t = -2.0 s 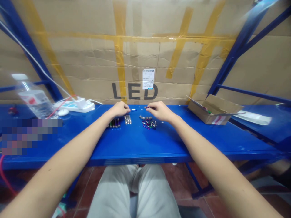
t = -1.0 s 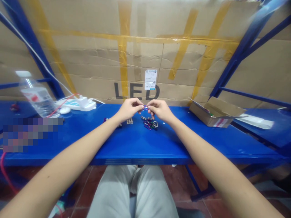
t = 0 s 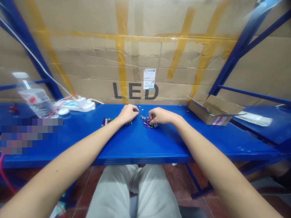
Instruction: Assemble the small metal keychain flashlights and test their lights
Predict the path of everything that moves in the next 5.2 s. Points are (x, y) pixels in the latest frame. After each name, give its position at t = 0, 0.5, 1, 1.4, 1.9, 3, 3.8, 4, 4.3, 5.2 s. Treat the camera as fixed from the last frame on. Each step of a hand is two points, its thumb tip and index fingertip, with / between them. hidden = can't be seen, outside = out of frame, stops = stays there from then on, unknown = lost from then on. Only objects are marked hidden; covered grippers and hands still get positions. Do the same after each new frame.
blue metal flashlight body: (136, 109) (133, 109) hidden hidden hidden (130, 110) (141, 110) (142, 110) (143, 109) hidden
left hand: (137, 113)/(139, 113) (135, 109)/(137, 109) (136, 114)/(137, 116) (138, 115)/(141, 113) (138, 115)/(140, 116) (127, 111)/(127, 111) (141, 113)/(141, 112) (142, 112)/(140, 116) (141, 109)/(142, 112) (129, 112)/(132, 115)
right hand: (151, 124)/(153, 121) (149, 120)/(152, 118) (148, 118)/(152, 118) (148, 118)/(152, 118) (149, 118)/(152, 118) (149, 114)/(152, 116) (143, 111)/(147, 114) (145, 110)/(148, 113) stops

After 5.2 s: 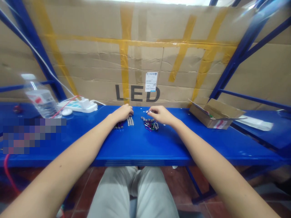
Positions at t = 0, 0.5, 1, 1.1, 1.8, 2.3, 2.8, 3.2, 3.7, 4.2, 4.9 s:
blue metal flashlight body: hidden hidden hidden (124, 106) (142, 110) (141, 109) (142, 109) (136, 108) (135, 106) (136, 111) (140, 116)
flashlight end cap with keychain clip: hidden hidden hidden hidden (147, 110) (146, 109) (147, 109) (145, 109) (143, 114) (151, 110) hidden
left hand: (131, 113)/(133, 116) (127, 114)/(130, 117) (125, 111)/(127, 111) (126, 108)/(128, 107) (146, 113)/(144, 109) (146, 110)/(144, 107) (148, 111)/(146, 111) (145, 107)/(142, 110) (142, 107)/(140, 109) (140, 114)/(140, 115) (143, 119)/(142, 119)
right hand: (147, 113)/(149, 116) (147, 113)/(149, 116) (148, 112)/(150, 116) (148, 112)/(150, 116) (144, 109)/(150, 108) (145, 109)/(148, 108) (145, 107)/(149, 107) (144, 108)/(148, 109) (143, 114)/(146, 112) (151, 111)/(152, 111) (151, 122)/(153, 121)

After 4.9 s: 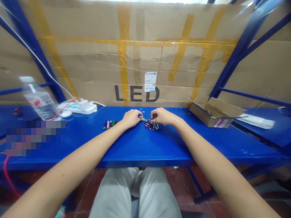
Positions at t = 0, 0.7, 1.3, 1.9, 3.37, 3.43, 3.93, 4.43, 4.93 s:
blue metal flashlight body: (140, 116) (120, 121) (102, 125) hidden (102, 124) (102, 124) (102, 124) (102, 122) (138, 111)
left hand: (143, 119)/(142, 119) (102, 121)/(101, 122) (106, 119)/(105, 119) (126, 115)/(134, 116) (103, 119)/(103, 119) (103, 118)/(103, 119) (106, 121)/(102, 120) (104, 117)/(102, 117) (135, 107)/(133, 110)
right hand: (152, 123)/(153, 121) (149, 120)/(154, 121) (149, 119)/(154, 121) (149, 119)/(154, 121) (158, 116)/(161, 118) (158, 116)/(161, 118) (159, 115)/(161, 118) (159, 115)/(161, 118) (143, 115)/(143, 111)

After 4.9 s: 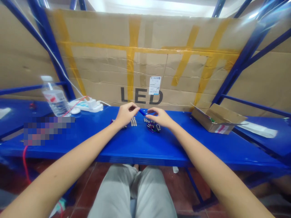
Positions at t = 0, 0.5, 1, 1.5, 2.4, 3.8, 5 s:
blue metal flashlight body: (142, 112) (152, 108) (152, 110) (153, 110) (152, 111) (150, 113) (148, 116)
left hand: (139, 108)/(138, 111) (130, 114)/(136, 115) (129, 119)/(136, 118) (123, 116)/(128, 116) (123, 116)/(125, 117) (129, 114)/(130, 115) (146, 117)/(147, 117)
right hand: (146, 116)/(146, 112) (153, 111)/(152, 113) (154, 112)/(153, 115) (154, 112)/(154, 115) (153, 115)/(152, 113) (151, 116)/(150, 114) (148, 119)/(146, 117)

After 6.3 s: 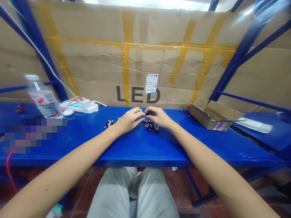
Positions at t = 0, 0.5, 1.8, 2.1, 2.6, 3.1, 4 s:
blue metal flashlight body: (146, 114) (146, 113) (142, 122) (142, 123) (144, 120) (143, 119) (141, 123)
left hand: (144, 118)/(145, 117) (125, 108)/(127, 108) (118, 119)/(120, 119) (126, 114)/(129, 114) (142, 120)/(144, 119) (138, 117)/(141, 116) (121, 118)/(121, 118)
right hand: (147, 117)/(145, 115) (146, 117)/(146, 114) (141, 127)/(141, 124) (143, 124)/(141, 124) (145, 121)/(142, 120) (145, 121)/(143, 120) (139, 127)/(141, 123)

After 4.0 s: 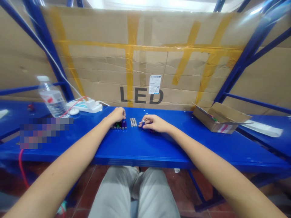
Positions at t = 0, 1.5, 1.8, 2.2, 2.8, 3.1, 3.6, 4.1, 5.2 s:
blue metal flashlight body: (143, 124) (146, 116) (145, 112) (144, 112) (138, 108) (137, 108) (141, 113) (143, 114) (145, 118)
left hand: (124, 118)/(124, 118) (143, 117)/(143, 114) (148, 120)/(146, 118) (144, 115)/(144, 114) (139, 111)/(139, 109) (139, 111)/(139, 109) (142, 115)/(145, 112) (144, 116)/(146, 114) (144, 117)/(142, 123)
right hand: (141, 127)/(144, 123) (145, 120)/(145, 117) (145, 116)/(147, 115) (148, 114)/(144, 113) (149, 117)/(143, 120) (149, 118)/(144, 120) (146, 110)/(148, 108) (147, 114)/(146, 113) (148, 118)/(148, 122)

